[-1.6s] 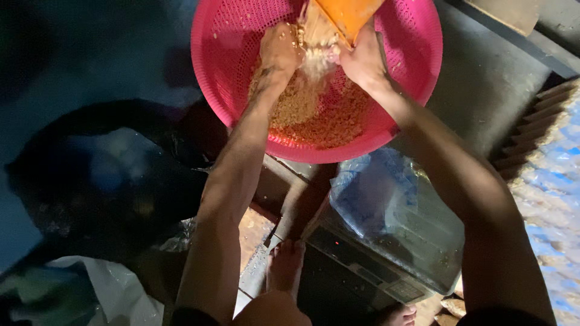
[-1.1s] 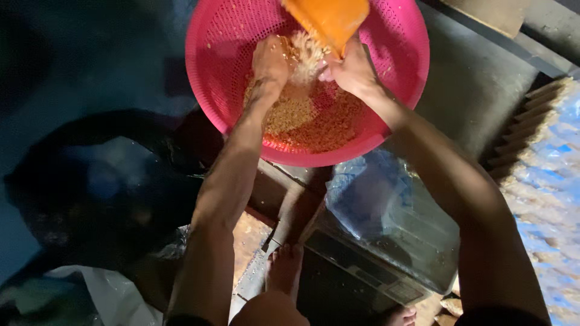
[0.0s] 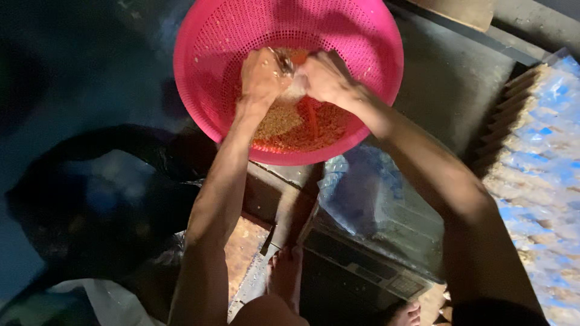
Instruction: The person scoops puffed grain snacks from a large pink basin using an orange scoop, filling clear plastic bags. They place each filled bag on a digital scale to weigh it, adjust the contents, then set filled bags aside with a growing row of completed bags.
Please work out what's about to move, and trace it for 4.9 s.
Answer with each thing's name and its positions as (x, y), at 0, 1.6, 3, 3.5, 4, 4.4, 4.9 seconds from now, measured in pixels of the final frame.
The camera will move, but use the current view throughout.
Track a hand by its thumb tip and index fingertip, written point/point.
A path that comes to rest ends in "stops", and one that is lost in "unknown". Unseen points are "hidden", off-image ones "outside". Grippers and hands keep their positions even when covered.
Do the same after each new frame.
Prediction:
clear plastic bag with blue print: (290, 89) (429, 247) outside outside outside outside outside
left hand: (284, 65)/(277, 69) (278, 93)/(273, 90) unknown
right hand: (307, 86)/(306, 50) (461, 257)/(452, 250) outside outside outside outside (337, 226)/(328, 203)

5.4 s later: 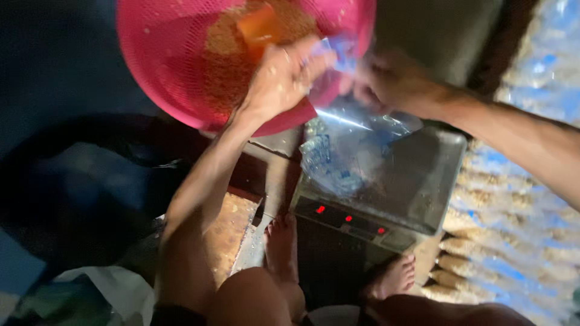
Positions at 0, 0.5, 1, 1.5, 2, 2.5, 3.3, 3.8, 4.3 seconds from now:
orange plastic scoop: (259, 27) (259, 27) (259, 27) (259, 27) (223, 25) (235, 70) (254, 76) outside outside
clear plastic bag with blue print: (349, 86) (273, 45) (238, 34) (195, 24) (190, 25) (194, 17) (186, 17) (248, 38) (263, 48)
left hand: (314, 61)/(313, 61) (236, 13)/(234, 26) (218, 19)/(212, 24) (182, 3)/outside (171, 1)/outside (169, 0)/outside outside outside (246, 7)/(239, 5)
right hand: (349, 82)/(340, 76) (260, 29)/(267, 41) (249, 27)/(257, 22) (248, 66)/(255, 63) (238, 62)/(244, 60) (247, 81)/(254, 80) (274, 73)/(280, 84) outside (285, 3)/outside

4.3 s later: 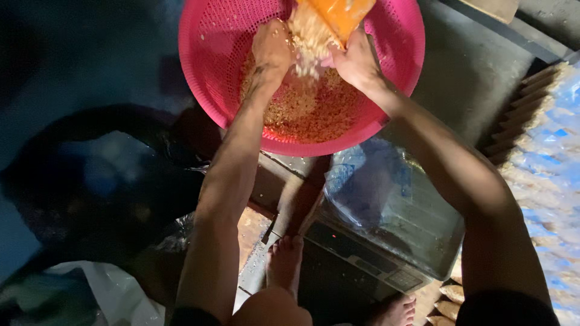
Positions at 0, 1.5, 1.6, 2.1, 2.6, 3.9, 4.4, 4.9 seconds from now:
orange plastic scoop: (343, 13) (307, 77) stops
clear plastic bag with blue print: (304, 77) (297, 78) (303, 78) (304, 64) (318, 37) (423, 262) (415, 265) (436, 257)
left hand: (297, 37)/(290, 35) (281, 44)/(279, 45) (284, 56)/(281, 51) (287, 60)/(270, 52) (319, 76)/(299, 29) (288, 104)/(274, 62) unknown
right hand: (335, 42)/(338, 33) (320, 78)/(309, 74) (333, 65)/(335, 65) (326, 65)/(316, 54) (348, 10)/(335, 1) (415, 297)/(414, 292) (399, 324)/(425, 303) (464, 287)/(460, 276)

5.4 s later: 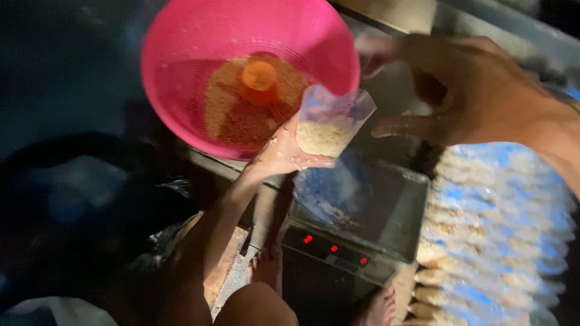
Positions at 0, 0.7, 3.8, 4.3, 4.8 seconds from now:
clear plastic bag with blue print: (328, 125) (249, 71) outside outside hidden
left hand: (333, 168)/(330, 116) (263, 110)/(251, 64) unknown
right hand: (373, 138)/(350, 88) (274, 36)/(289, 1) outside (353, 233)/(349, 204) (351, 175)/(334, 175)

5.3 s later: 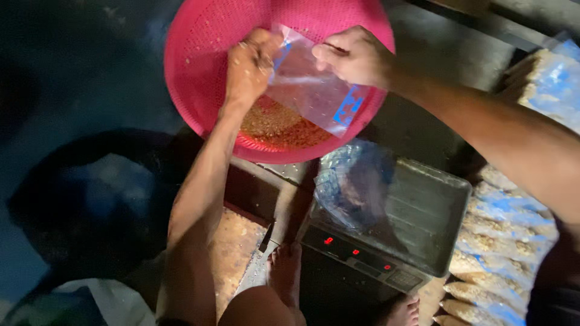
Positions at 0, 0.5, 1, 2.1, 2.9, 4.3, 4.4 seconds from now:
orange plastic scoop: (291, 76) (287, 71) (283, 66) (314, 89) (296, 94) (291, 17) (288, 21)
clear plastic bag with blue print: (313, 83) (269, 80) (237, 75) (230, 69) (247, 63) (281, 88) (282, 86)
left hand: (279, 42)/(288, 59) (254, 58)/(252, 58) (229, 53)/(229, 61) (189, 34)/(211, 25) (206, 42)/(220, 31) (266, 54)/(255, 46) (269, 52)/(250, 37)
right hand: (315, 53)/(323, 71) (271, 77)/(278, 79) (275, 107)/(285, 111) (298, 107)/(306, 107) (291, 118)/(298, 120) (295, 52)/(296, 33) (299, 58)/(301, 42)

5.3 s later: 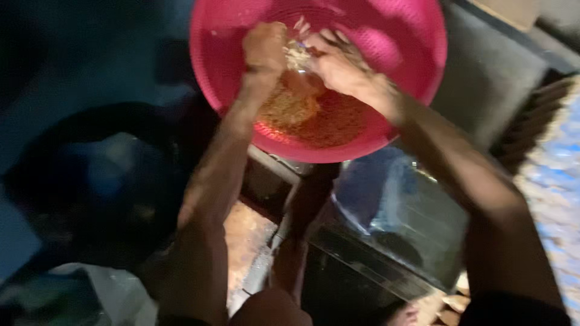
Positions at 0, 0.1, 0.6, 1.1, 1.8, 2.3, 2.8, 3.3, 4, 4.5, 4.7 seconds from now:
clear plastic bag with blue print: (298, 68) (305, 74) (316, 63) (368, 94) (416, 262) (411, 264) (431, 241) (287, 57) (326, 89) (332, 96) (327, 68)
left hand: (287, 39)/(286, 36) (291, 44)/(290, 48) (300, 42)/(290, 57) (293, 76)/(281, 79) (265, 97)/(254, 88) (274, 112)/(262, 95) (351, 147)/(362, 108) (322, 108)/(313, 75) (297, 87)/(304, 54) (310, 100)/(321, 61) (327, 100)/(325, 61)
right hand: (320, 65)/(294, 59) (344, 65)/(333, 54) (327, 55)/(325, 47) (395, 101)/(395, 97) (412, 303)/(411, 293) outside/(413, 309) (459, 252)/(452, 241) (341, 107)/(336, 102) (402, 9)/(393, 9) (412, 7)/(406, 9) (372, 47)/(362, 33)

